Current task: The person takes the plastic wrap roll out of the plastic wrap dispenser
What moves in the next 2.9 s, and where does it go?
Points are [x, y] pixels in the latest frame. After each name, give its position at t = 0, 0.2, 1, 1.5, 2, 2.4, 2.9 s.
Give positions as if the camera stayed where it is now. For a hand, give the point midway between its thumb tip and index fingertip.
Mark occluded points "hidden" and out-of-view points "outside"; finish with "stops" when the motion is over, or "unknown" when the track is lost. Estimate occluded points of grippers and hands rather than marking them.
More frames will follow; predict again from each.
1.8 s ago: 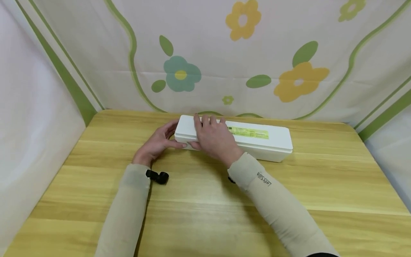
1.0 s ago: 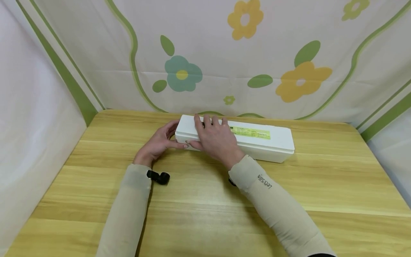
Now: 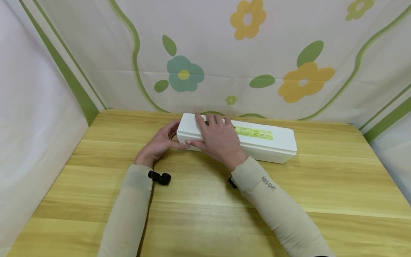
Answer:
right hand: [193, 128] [194, 129] [199, 131] [220, 134] [247, 138] [262, 140] [265, 142]

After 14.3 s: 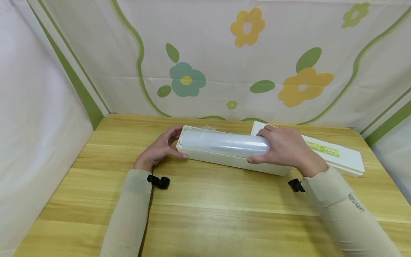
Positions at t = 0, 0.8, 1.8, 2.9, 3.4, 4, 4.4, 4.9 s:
plastic wrap roll: [238, 146] [238, 145] [239, 146] [239, 148] [244, 157] [259, 171] [270, 175] [280, 178]
right hand: [256, 153] [247, 151] [249, 149] [253, 151] [261, 161] [280, 176] [295, 182] [303, 188]

